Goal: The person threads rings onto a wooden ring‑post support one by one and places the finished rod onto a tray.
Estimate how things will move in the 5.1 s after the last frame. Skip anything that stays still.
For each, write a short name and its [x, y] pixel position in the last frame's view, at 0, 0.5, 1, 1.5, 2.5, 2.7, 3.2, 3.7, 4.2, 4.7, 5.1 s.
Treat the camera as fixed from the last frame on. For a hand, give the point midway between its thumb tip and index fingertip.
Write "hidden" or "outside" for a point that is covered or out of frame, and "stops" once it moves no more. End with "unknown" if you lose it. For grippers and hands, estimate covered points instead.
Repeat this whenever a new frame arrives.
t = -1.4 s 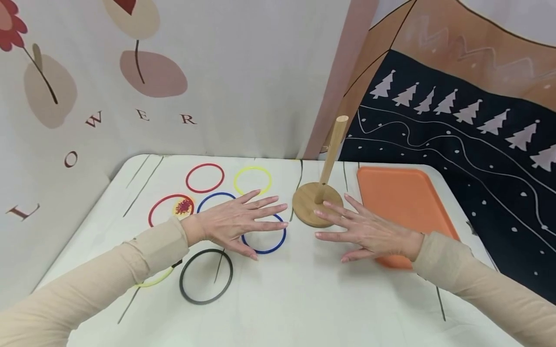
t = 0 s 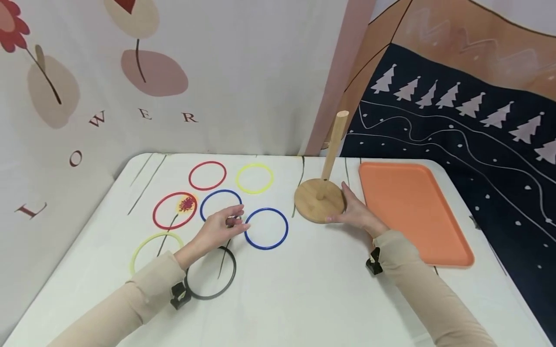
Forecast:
blue plastic ring: [266, 228] [266, 228] [268, 229] [269, 233] [270, 227] [271, 212] [291, 137] [326, 120] [315, 169] [311, 194] [314, 197]
left hand: [238, 216] [238, 221] [242, 224] [242, 225] [243, 219] [242, 206] [256, 141] [289, 123] [287, 166] [286, 189] [289, 195]

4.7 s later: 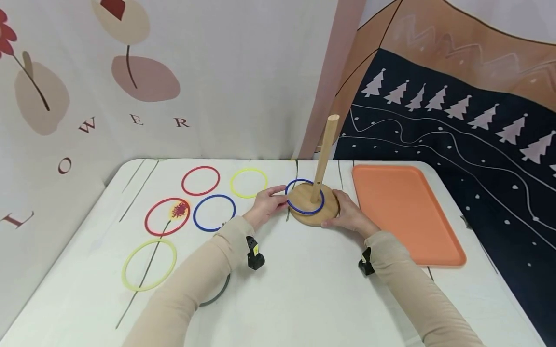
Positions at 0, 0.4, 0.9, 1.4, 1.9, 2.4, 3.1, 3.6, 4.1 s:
left hand: [280, 192] [283, 198] [284, 199] [281, 196] [253, 181] [231, 176] [223, 181] stops

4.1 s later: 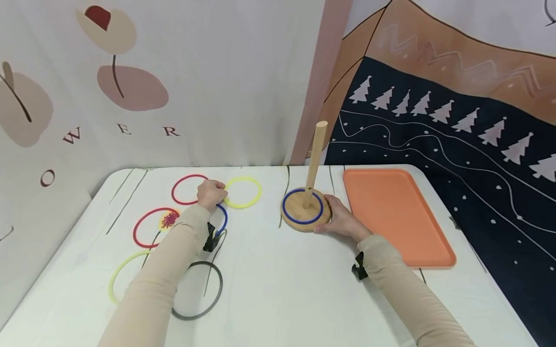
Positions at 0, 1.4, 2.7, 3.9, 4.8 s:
yellow plastic ring: [242, 192] [265, 156] [308, 157] [302, 203] [305, 205]
left hand: [216, 191] [238, 161] [276, 156] [275, 199] [278, 199]

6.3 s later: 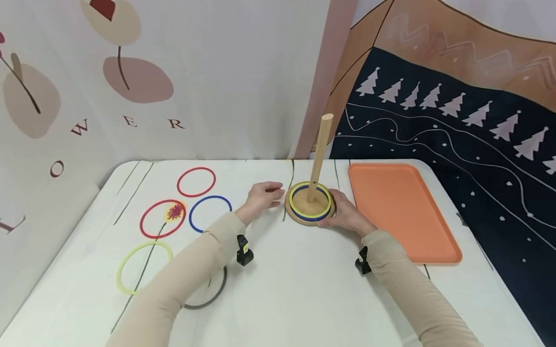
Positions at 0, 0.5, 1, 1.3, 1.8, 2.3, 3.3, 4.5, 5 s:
blue plastic ring: [210, 214] [210, 214] [210, 214] [210, 214] [210, 215] [212, 214] [213, 218] [241, 181] [264, 150]
left hand: [275, 189] [247, 192] [201, 198] [188, 209] [182, 217] [183, 216] [184, 217] [213, 182] [235, 153]

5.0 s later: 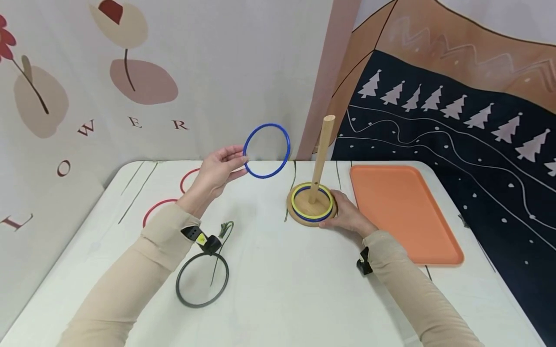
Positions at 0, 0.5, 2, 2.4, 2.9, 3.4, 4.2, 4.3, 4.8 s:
blue plastic ring: [267, 150] [302, 127] [309, 195] [311, 198] stops
left hand: [238, 154] [270, 130] [282, 191] [286, 193] [287, 195] [286, 196] [271, 194] [266, 199] [228, 232]

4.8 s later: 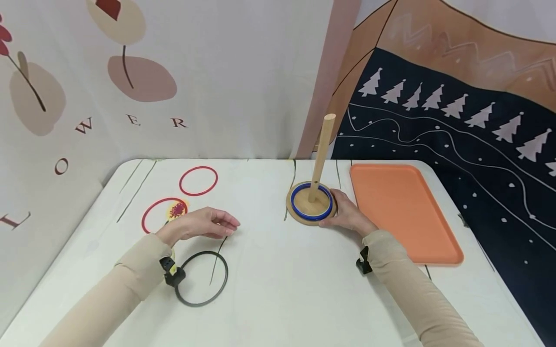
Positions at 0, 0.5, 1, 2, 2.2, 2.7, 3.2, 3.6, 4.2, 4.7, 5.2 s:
black plastic ring: [202, 279] [202, 279] [201, 279] [213, 274] [216, 271] [238, 237] [260, 186] [279, 157] [313, 128] [316, 143] [309, 182]
left hand: [227, 231] [211, 246] [205, 254] [205, 251] [206, 248] [217, 220] [232, 178] [248, 155] [278, 129] [285, 142] [280, 178]

